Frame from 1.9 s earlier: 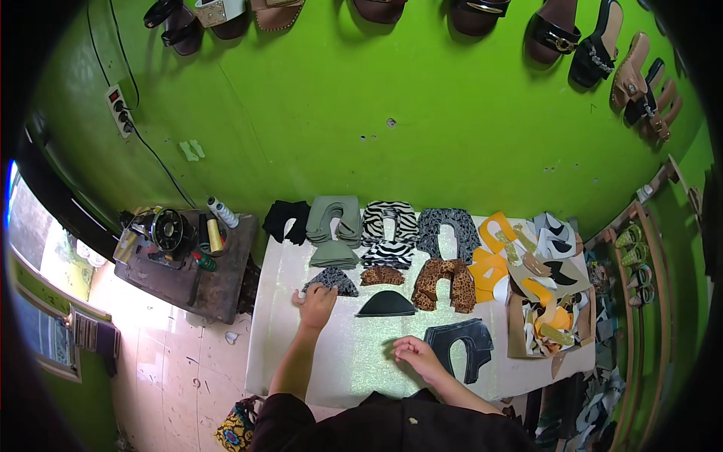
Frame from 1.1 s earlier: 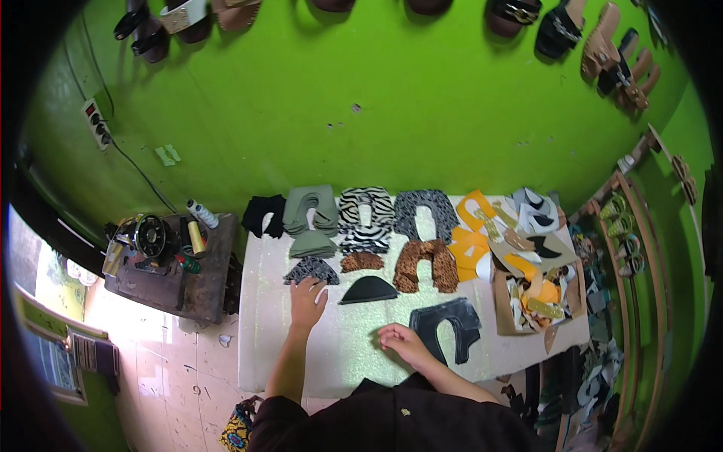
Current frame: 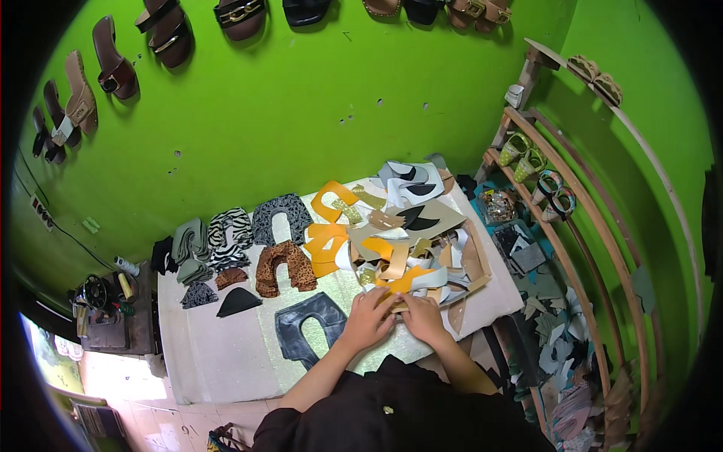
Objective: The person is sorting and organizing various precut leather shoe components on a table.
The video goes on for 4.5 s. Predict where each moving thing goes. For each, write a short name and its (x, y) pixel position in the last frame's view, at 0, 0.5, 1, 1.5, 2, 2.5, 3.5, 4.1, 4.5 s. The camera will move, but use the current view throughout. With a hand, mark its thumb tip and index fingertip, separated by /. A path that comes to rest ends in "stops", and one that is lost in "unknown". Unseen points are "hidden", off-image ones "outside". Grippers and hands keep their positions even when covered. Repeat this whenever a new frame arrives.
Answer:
black half-moon leather piece: (421, 224) (421, 224) (421, 224) (430, 226) (356, 286) (277, 322) (234, 298) (223, 300) hidden
black half-moon leather piece: (410, 214) (409, 220) (411, 228) (434, 254) (384, 301) (357, 304) (292, 323) (245, 314) (241, 296)
left hand: (390, 316)/(394, 295) (411, 315)/(399, 285) (408, 312)/(399, 286) (395, 298)/(384, 273) (366, 305)/(368, 299) (265, 321)/(266, 320) (226, 306)/(217, 300) (244, 332)/(229, 307) (243, 312)/(230, 289)
right hand: (407, 311)/(401, 297) (411, 234)/(415, 212) (413, 237)/(415, 230) (435, 250)/(440, 246) (389, 314)/(392, 304) (359, 308)/(355, 298) (297, 324)/(299, 322) (268, 311)/(268, 312) (260, 296)/(265, 297)

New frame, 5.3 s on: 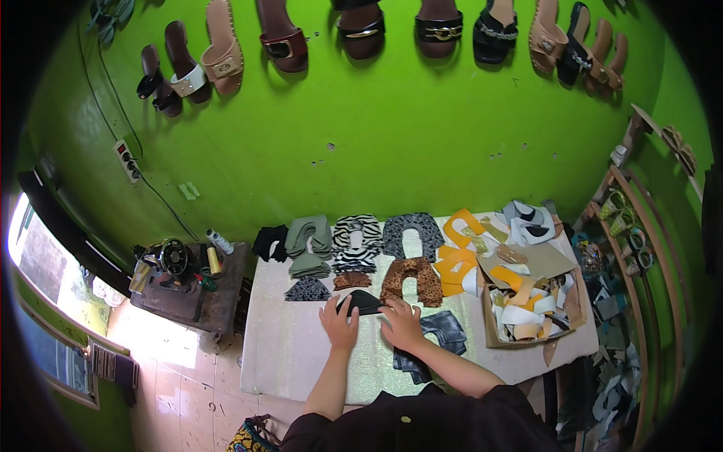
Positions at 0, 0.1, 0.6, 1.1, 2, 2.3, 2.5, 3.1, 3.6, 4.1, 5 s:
yellow curved leather strip: hidden hidden hidden hidden (562, 286) (575, 262) stops
heap of mixed leather cutouts: (530, 308) (530, 308) (531, 304) (527, 307) (533, 309) (533, 313) (539, 311) (546, 308) (531, 311) (537, 311) (530, 315)
left hand: (361, 311)/(352, 298) (373, 320)/(367, 308) (486, 355)/(492, 340) (495, 346)/(495, 342) (484, 331)/(485, 320) (494, 329)/(500, 317) (518, 327)/(525, 314) (510, 316)/(510, 307) (503, 315)/(507, 312) (520, 316)/(531, 299) (511, 319)/(512, 305)
right hand: (386, 325)/(383, 309) (399, 332)/(396, 317) (517, 326)/(527, 297) (549, 308)/(550, 290) (536, 299)/(529, 291) (572, 296)/(571, 287) (568, 302)/(570, 293) (586, 287)/(584, 279) (526, 308)/(529, 302) (525, 325)/(526, 323) (539, 333)/(536, 336)

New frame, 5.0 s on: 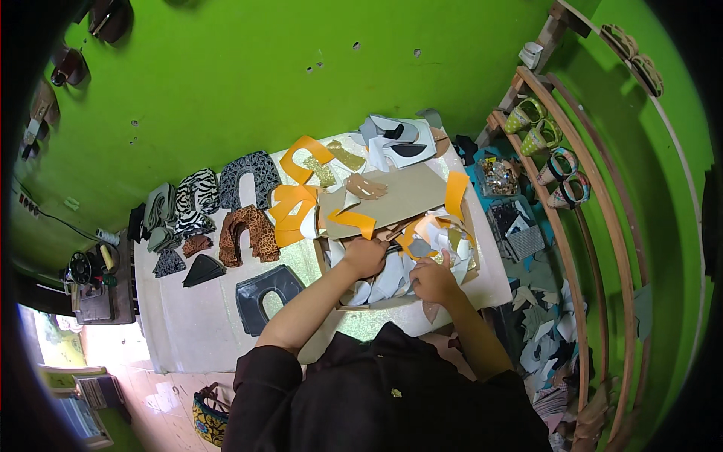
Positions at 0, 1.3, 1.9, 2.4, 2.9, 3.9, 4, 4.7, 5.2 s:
black half-moon leather piece: hidden (335, 264) (361, 259) (343, 267) (317, 286) (226, 300) (219, 289) (229, 256) (209, 265)
gray-green half-moon leather piece: hidden (395, 240) (392, 240) (408, 271) (327, 301) (222, 327) (219, 326) (237, 278) (193, 295)
left hand: (380, 264)/(382, 246) (325, 244)/(349, 237) (349, 253)/(336, 230) (330, 263)/(333, 251) (301, 309)/(300, 298) (206, 315)/(203, 312) (199, 305)/(200, 303) (203, 274)/(202, 279) (209, 296)/(195, 274)
right hand: (419, 283)/(416, 285) (410, 239)/(409, 234) (410, 249)/(413, 244) (405, 250)/(405, 243) (321, 271)/(323, 267) (226, 310)/(235, 305) (225, 307)/(234, 305) (243, 258)/(247, 263) (224, 285)/(220, 283)

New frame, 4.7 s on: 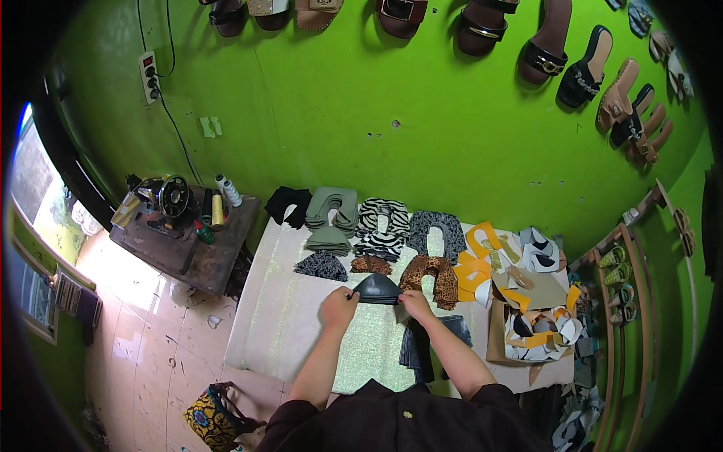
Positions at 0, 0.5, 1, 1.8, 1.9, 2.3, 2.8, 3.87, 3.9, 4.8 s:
gray-green half-moon leather piece: (402, 312) (381, 314) (353, 278) (324, 240) (325, 240) (330, 241) (330, 240) (349, 242) stops
left hand: (357, 295)/(348, 297) (384, 320)/(376, 295) (346, 274)/(346, 267) (319, 237)/(306, 238) (320, 242)/(304, 240) (327, 254)/(321, 225) (333, 257)/(325, 217) (495, 359)/(497, 351) (495, 359)/(495, 353) (501, 349)/(503, 341)
right hand: (400, 295)/(398, 301) (391, 314)/(386, 311) (374, 289)/(374, 277) (393, 301)/(391, 294) (393, 303)/(391, 297) (411, 317)/(410, 311) (432, 333)/(430, 328) (498, 336)/(492, 332) (499, 337)/(495, 334) (542, 335)/(551, 315)

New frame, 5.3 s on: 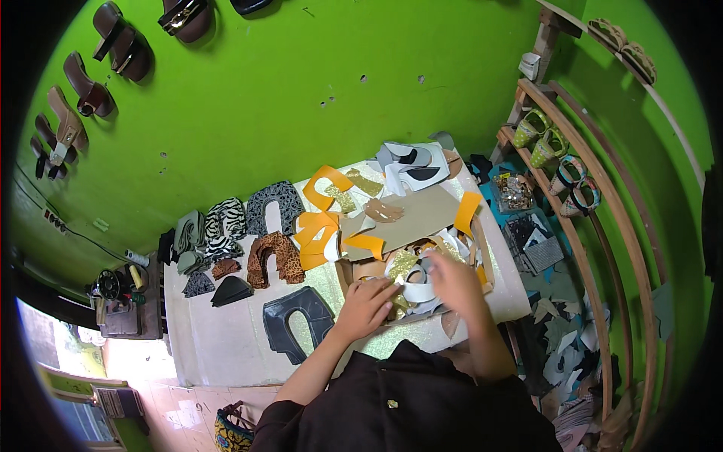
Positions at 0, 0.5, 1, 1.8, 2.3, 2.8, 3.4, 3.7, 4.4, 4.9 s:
yellow curved leather strip: (467, 211) (459, 224) (433, 248) (433, 248) (433, 248) (433, 248) (433, 248) (433, 248) (432, 250) hidden
left hand: (389, 305)/(397, 285) (375, 304)/(378, 291) (392, 292)/(399, 279) (373, 289)/(369, 289) (380, 291)/(382, 280) (381, 292)/(382, 281) (380, 292)/(381, 281) (380, 292)/(381, 281) (379, 291)/(381, 281) (382, 281)/(381, 269)
right hand: (435, 271)/(430, 256) (438, 276)/(439, 258) (383, 312)/(378, 300) (385, 314)/(377, 283) (402, 313)/(389, 293) (440, 268)/(439, 270) (433, 274)/(435, 272) (437, 276)/(438, 276) (451, 269)/(455, 267) (449, 259)/(452, 254)

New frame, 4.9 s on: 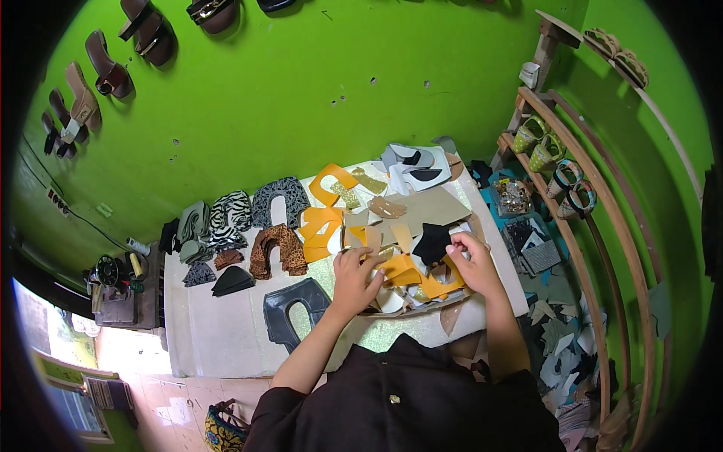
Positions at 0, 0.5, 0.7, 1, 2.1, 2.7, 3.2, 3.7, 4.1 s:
black notched leather cutout: (432, 243) (391, 271) (377, 268) (377, 265) (270, 304) (208, 323) (194, 337) (197, 326) (201, 327)
zebra-print half-moon piece: hidden hidden (419, 256) (428, 252) (341, 282) (239, 261) (247, 231) (237, 238) (234, 239)
left hand: (382, 272)/(381, 260) (394, 265)/(393, 257) (373, 261)/(374, 256) (367, 262)/(372, 255) (264, 311)/(263, 301) (210, 335)/(209, 329) (187, 339)/(195, 338) (194, 333)/(199, 334) (197, 333)/(202, 335)
right hand: (447, 250)/(450, 245) (410, 272)/(413, 252) (426, 271)/(422, 250) (439, 253)/(437, 250) (353, 283)/(351, 274) (249, 259)/(251, 259) (253, 225)/(255, 222) (245, 247)/(245, 219) (243, 250)/(240, 219)

